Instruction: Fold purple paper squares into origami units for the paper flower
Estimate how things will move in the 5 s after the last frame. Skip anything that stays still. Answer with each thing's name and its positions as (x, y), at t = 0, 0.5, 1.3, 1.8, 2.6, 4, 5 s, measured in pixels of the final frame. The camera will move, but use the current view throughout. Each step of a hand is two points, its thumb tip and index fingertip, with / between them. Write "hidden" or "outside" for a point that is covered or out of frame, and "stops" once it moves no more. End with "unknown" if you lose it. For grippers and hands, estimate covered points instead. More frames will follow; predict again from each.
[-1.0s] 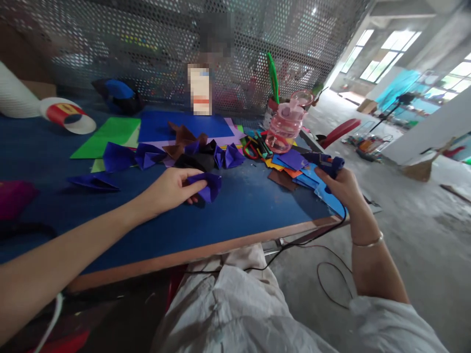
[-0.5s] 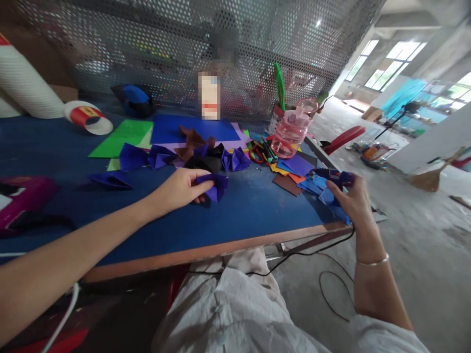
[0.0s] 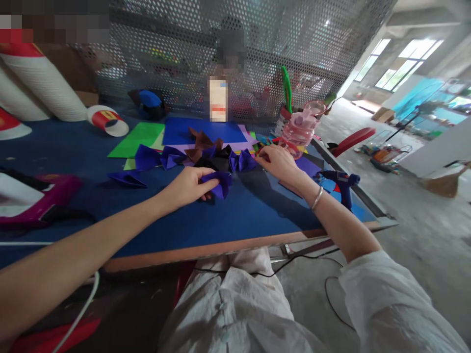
purple origami unit: (220, 182) (219, 174) (225, 170) (213, 166) (226, 176) (223, 181) (222, 182)
purple origami unit: (247, 161) (242, 156) (242, 161) (245, 151) (243, 159) stops
left hand: (220, 183)/(224, 184) (220, 174)/(223, 167) (230, 171)/(224, 182) (217, 168)/(219, 171) (228, 178)/(227, 178) (233, 180)/(228, 182) (213, 188)/(230, 161)
right hand: (256, 158)/(258, 161) (249, 160)/(257, 168) (233, 177)/(237, 184) (249, 160)/(255, 169) (230, 184)/(243, 191) (232, 182)/(232, 176) (237, 186)/(235, 193)

